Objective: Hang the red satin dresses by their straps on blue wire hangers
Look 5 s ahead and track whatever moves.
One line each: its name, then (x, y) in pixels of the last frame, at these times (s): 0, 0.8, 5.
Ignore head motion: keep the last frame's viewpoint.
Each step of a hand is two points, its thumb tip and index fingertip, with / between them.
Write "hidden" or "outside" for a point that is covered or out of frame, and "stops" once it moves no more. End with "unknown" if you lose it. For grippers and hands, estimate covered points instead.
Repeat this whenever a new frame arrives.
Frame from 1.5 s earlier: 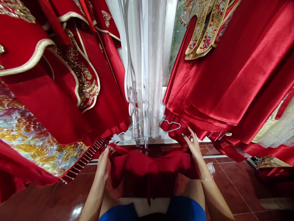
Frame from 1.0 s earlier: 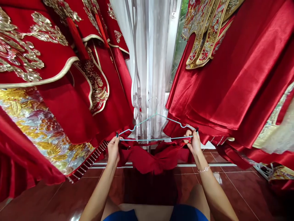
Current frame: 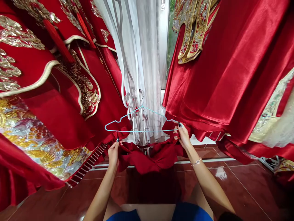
red satin dress with straps: (150, 162) (149, 178) (162, 178)
light blue wire hanger: (143, 119) (139, 127) (139, 127)
left hand: (119, 139)/(120, 143) (112, 159)/(111, 163) unknown
right hand: (178, 124)/(176, 127) (181, 150)/(175, 142) (181, 136)/(175, 133)

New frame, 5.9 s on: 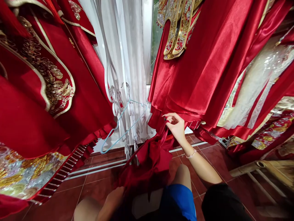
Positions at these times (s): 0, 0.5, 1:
red satin dress with straps: (148, 165) (155, 173) (153, 166)
left hand: (130, 189)/(126, 193) (162, 146)/(161, 147) (150, 137)/(147, 142)
right hand: (167, 123)/(165, 117) (164, 127)/(160, 124) (168, 129)/(165, 126)

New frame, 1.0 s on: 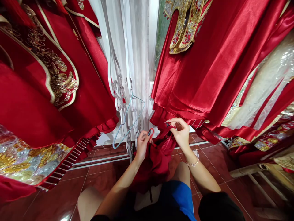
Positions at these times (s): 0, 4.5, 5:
red satin dress with straps: (154, 162) (142, 167) (142, 173)
left hand: (151, 133)/(148, 138) (98, 165)/(98, 165) (88, 168)/(86, 169)
right hand: (170, 127)/(167, 123) (184, 127)/(181, 120) (174, 132)/(174, 128)

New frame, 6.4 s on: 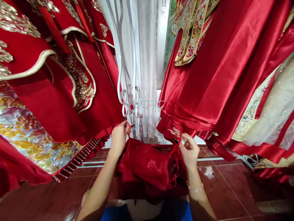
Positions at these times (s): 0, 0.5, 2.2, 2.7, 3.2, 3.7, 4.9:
red satin dress with straps: (148, 171) (147, 159) (142, 163) (140, 161) (142, 159) (138, 161) (141, 154)
light blue wire hanger: (142, 110) (141, 116) (139, 116) stops
left hand: (127, 126)/(128, 122) (120, 120)/(122, 122) (116, 164)/(125, 158) (108, 161)/(110, 159) (105, 159)/(106, 155) (97, 138)/(101, 131) (105, 140)/(110, 136)
right hand: (176, 140)/(178, 135) (173, 116)/(175, 113) unknown

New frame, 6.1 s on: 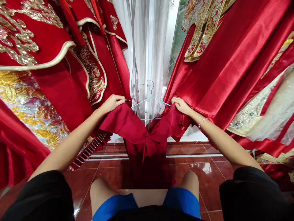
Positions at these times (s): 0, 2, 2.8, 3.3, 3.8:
red satin dress with straps: (146, 140) (147, 145) (148, 146) (146, 145) (147, 141)
light blue wire hanger: (150, 109) (143, 112) (147, 111) (149, 110) (149, 109)
right hand: (175, 105)/(174, 107) (174, 167)/(170, 157) (171, 114)/(168, 108) (172, 113)/(171, 111) (177, 110)/(176, 111)

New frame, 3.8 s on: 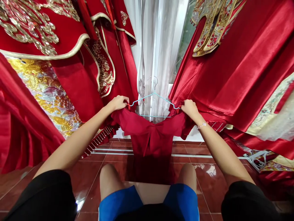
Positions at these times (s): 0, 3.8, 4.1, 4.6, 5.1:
red satin dress with straps: (151, 136) (159, 160) (157, 161) (156, 159) (153, 171)
left hand: (125, 105)/(129, 106) (145, 154)/(148, 148) (166, 145)/(161, 140) (156, 138)/(156, 145) (162, 144)/(161, 151)
right hand: (183, 107)/(181, 107) (180, 140)/(183, 138) (173, 141)/(177, 139) (177, 143)/(181, 139) (161, 147)/(158, 151)

